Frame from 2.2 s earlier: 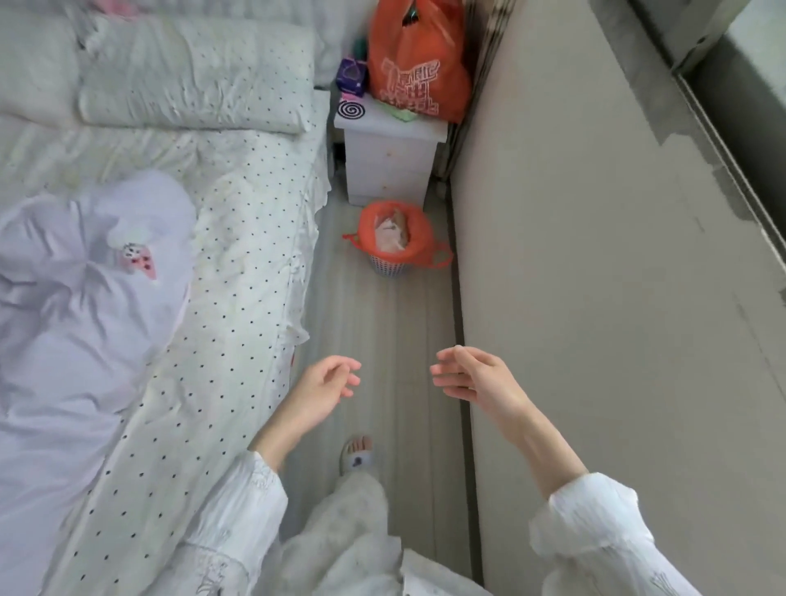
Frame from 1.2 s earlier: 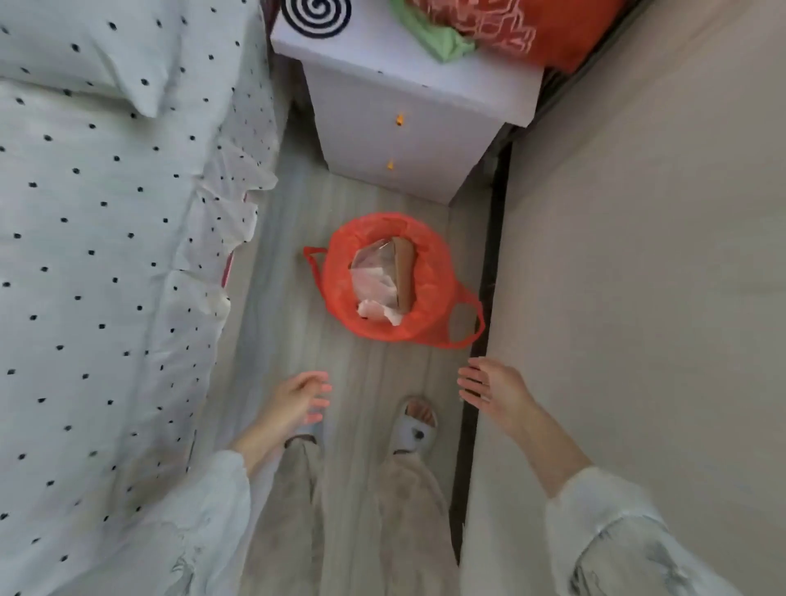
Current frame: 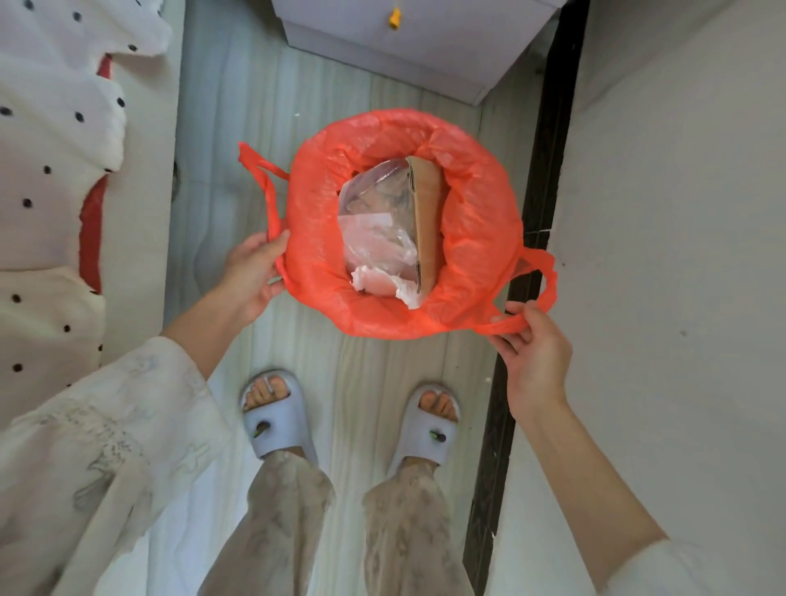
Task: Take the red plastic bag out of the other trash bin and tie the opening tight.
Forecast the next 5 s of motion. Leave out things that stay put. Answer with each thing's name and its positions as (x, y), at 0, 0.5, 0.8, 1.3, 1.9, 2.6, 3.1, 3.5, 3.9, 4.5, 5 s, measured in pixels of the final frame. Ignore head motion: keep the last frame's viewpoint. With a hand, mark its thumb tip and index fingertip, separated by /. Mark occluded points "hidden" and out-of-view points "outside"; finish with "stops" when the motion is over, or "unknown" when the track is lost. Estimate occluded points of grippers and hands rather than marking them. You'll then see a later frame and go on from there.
red plastic trash bag: (400, 225) (397, 249) (397, 266) (386, 309) (474, 274) (655, 118) hidden hidden outside (366, 520) (374, 456)
left hand: (289, 232)/(292, 238) (266, 234)/(286, 216) (278, 273)/(290, 263) (230, 282)/(238, 274) (279, 39)/(301, 39) unknown
right hand: (521, 305)/(504, 309) (534, 282)/(516, 290) (514, 314)/(506, 317) (564, 328)/(547, 338) outside unknown

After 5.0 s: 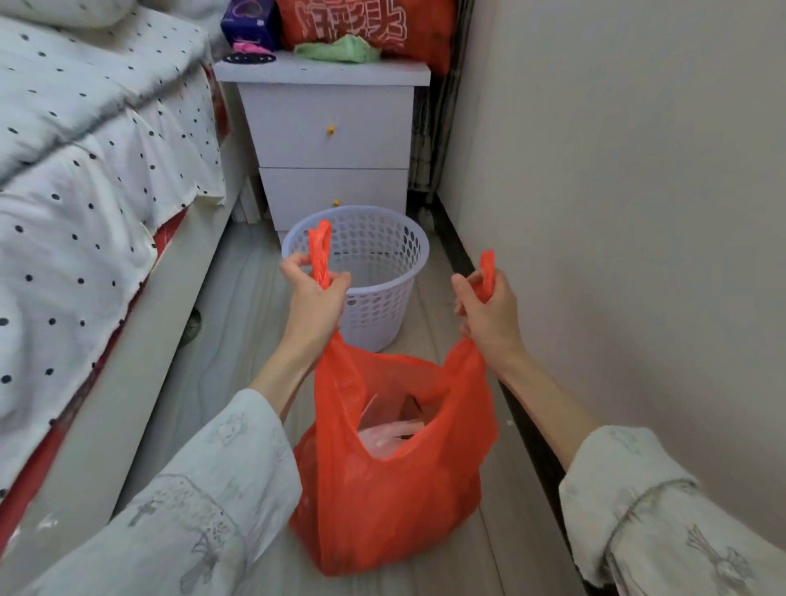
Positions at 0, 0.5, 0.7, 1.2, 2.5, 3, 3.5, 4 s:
red plastic trash bag: (393, 455) (388, 468) (393, 456) (385, 462) (377, 456) (382, 463) (380, 465) (378, 472)
left hand: (344, 273)/(318, 256) (404, 372)/(394, 351) (357, 331)/(374, 334) (317, 323)/(327, 345) (314, 342)/(316, 354) (339, 343)/(355, 352) (380, 361)/(369, 389) (386, 384)/(383, 394)
right hand: (452, 273)/(465, 280) (463, 324)/(497, 308) (455, 327)/(494, 302) (445, 341)/(440, 353) (436, 341)/(423, 353) (422, 373)/(419, 382) (397, 337)/(381, 380) (395, 356)/(407, 389)

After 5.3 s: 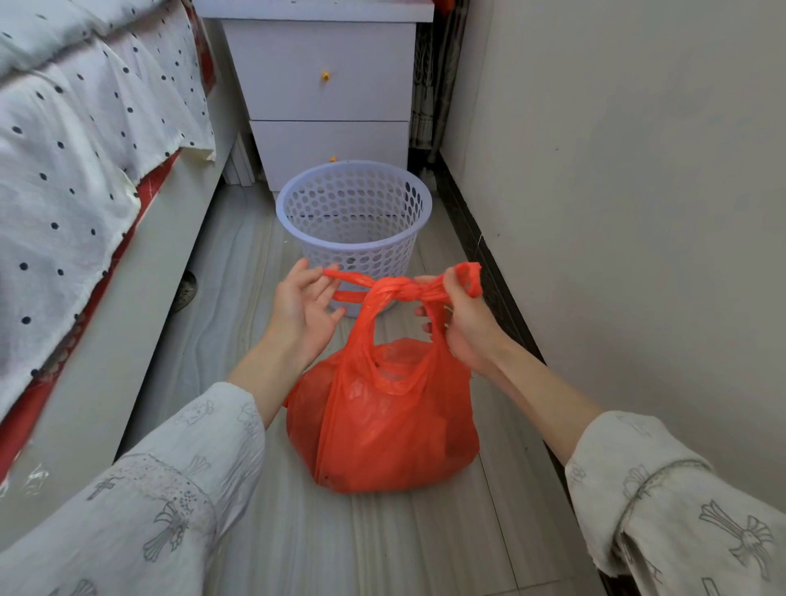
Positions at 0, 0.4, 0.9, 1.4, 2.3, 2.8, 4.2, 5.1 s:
red plastic trash bag: (383, 412) (380, 407) (373, 418) (380, 410) (372, 411) (440, 419) (375, 445) (415, 418)
left hand: (328, 275)/(314, 258) (378, 324)/(367, 313) (299, 356)/(274, 386) (282, 369)/(288, 361) (311, 339)/(321, 344) (412, 297)/(414, 316) (358, 285)/(358, 289) (383, 359)/(387, 373)
right hand: (443, 268)/(412, 283) (483, 271)/(478, 289) (499, 354)/(496, 352) (520, 328)/(508, 340) (435, 351)/(420, 358) (505, 309)/(518, 324) (368, 351)/(382, 379) (422, 335)/(417, 363)

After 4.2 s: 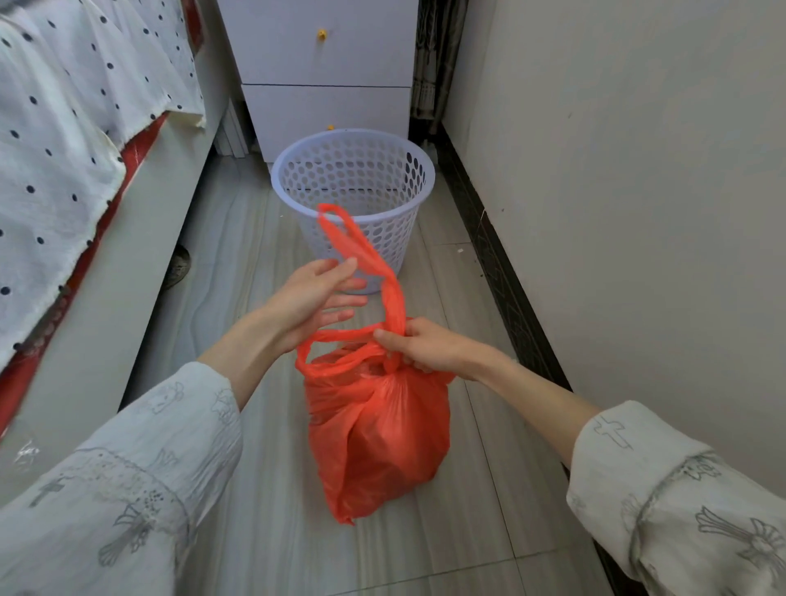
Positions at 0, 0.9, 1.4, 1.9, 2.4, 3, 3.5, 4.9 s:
red plastic trash bag: (378, 424) (418, 397) (398, 408) (400, 412) (389, 419) (399, 418) (405, 426) (424, 403)
left hand: (360, 260)/(360, 266) (387, 338)/(391, 352) (385, 338)/(396, 332) (415, 355)/(417, 349) (402, 344)/(402, 349) (399, 350)/(402, 359) (406, 376)/(403, 354) (403, 399)/(387, 405)
right hand: (370, 329)/(386, 357) (426, 314)/(420, 342) (421, 312)/(432, 330) (415, 338)/(421, 351) (403, 334)/(408, 325) (416, 345)/(403, 330) (422, 370)/(420, 346) (481, 316)/(475, 330)

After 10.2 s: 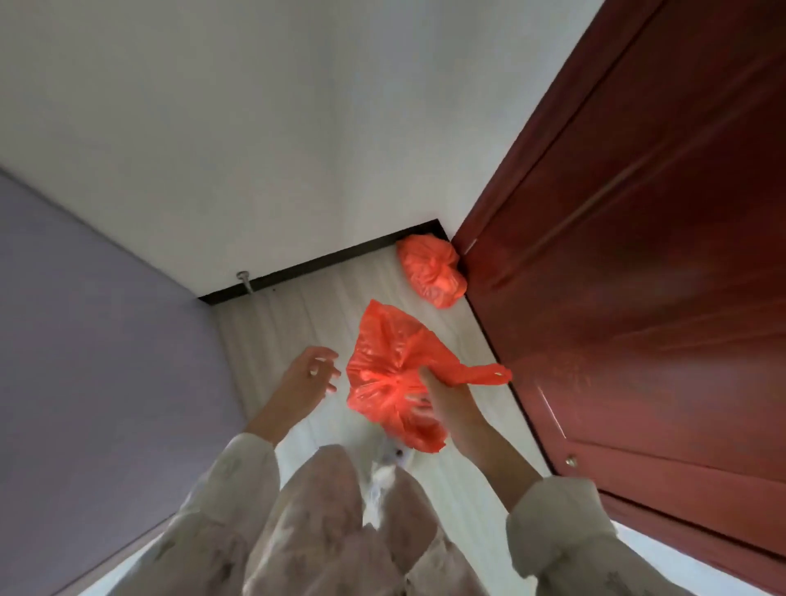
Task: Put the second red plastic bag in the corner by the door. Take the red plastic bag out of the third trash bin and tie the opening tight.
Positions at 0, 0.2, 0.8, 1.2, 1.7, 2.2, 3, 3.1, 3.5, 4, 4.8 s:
red plastic trash bag: (398, 375) (392, 315) (364, 267) (372, 263) (384, 265) (384, 265) hidden hidden hidden hidden hidden
left hand: (324, 363)/(337, 361) (326, 320)/(337, 312) (335, 297)/(339, 298) (354, 309)/(359, 313) (371, 293)/(375, 292) (328, 482)/(333, 468) outside unknown
right hand: (416, 367)/(409, 380) (418, 305)/(406, 312) (383, 261)/(377, 265) (393, 253)/(388, 264) (399, 236)/(393, 244) (331, 354)/(333, 373) outside unknown

